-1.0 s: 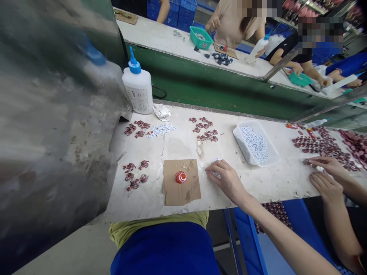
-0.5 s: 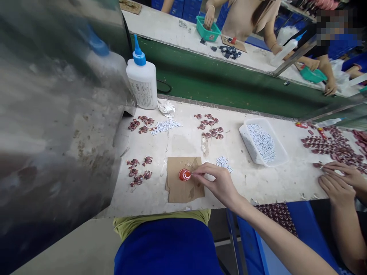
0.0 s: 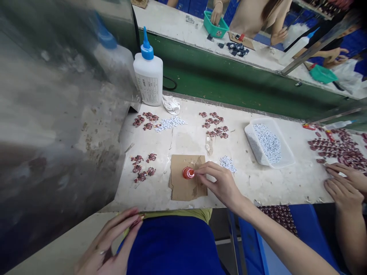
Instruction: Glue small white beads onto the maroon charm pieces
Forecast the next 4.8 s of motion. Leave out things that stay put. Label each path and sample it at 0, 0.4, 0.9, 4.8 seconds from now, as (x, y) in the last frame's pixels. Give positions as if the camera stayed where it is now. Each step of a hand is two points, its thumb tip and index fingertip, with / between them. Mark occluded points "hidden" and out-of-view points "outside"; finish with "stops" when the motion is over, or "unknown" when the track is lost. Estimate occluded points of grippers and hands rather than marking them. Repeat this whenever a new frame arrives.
maroon charm piece: hidden (170, 193) (186, 203) hidden
small white bead: (193, 172) (198, 173) (195, 201) hidden
right hand: (200, 174)/(194, 175) (202, 175)/(199, 175) (199, 205)/(197, 202) (219, 175)/(215, 178)

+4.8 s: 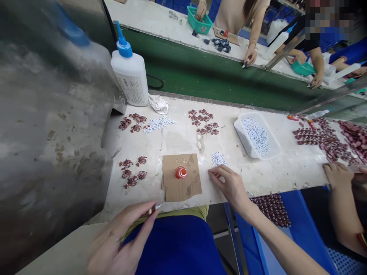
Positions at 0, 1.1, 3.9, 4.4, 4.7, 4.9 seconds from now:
small white bead: (208, 171) (186, 172) hidden hidden hidden hidden
small white bead: hidden hidden hidden hidden (205, 162) (196, 170)
right hand: (211, 173)/(208, 175) (191, 173)/(187, 175) (218, 165)/(214, 165) (214, 166)/(210, 164) (209, 165)/(207, 166) (200, 170)/(198, 171)

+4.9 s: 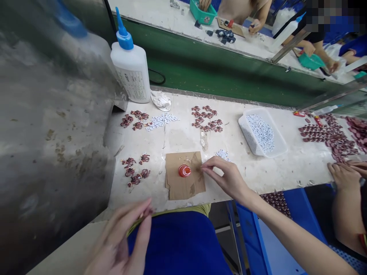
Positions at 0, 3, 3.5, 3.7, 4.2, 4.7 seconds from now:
small white bead: hidden hidden hidden (211, 166) (190, 169) (189, 169)
right hand: (204, 169)/(202, 170) (223, 164)/(220, 164) (215, 169)/(212, 166) (214, 167)/(212, 168) (196, 172)/(190, 172) (195, 173)/(189, 172)

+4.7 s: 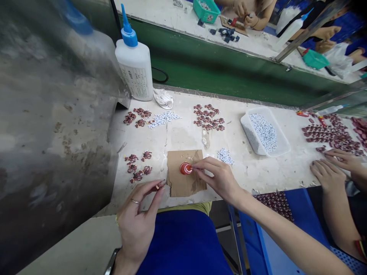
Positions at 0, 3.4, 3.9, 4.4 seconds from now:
right hand: (196, 170)/(191, 169) (218, 161)/(215, 163) (221, 166)/(214, 163) (212, 167)/(210, 167)

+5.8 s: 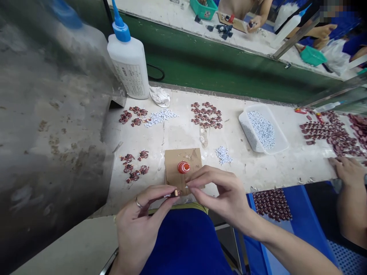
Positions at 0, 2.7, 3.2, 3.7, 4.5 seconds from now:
maroon charm piece: hidden hidden hidden (145, 203) (159, 188)
small white bead: hidden hidden (212, 157) (196, 165) (189, 167)
right hand: (192, 188)/(188, 189) (217, 153)/(215, 155) (215, 157)/(213, 157) (200, 164)/(198, 166) (194, 169)/(189, 170)

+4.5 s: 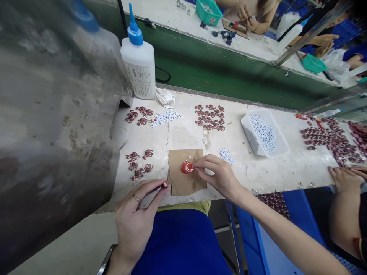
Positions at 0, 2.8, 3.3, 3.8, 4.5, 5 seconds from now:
maroon charm piece: (162, 186) (193, 110) stops
maroon charm piece: hidden hidden hidden (119, 231) (158, 197) (171, 191)
right hand: (198, 168)/(192, 169) (219, 162)/(214, 162) (222, 166)/(216, 166) (214, 163)/(212, 166) (213, 163)/(212, 166) (207, 164)/(205, 166)

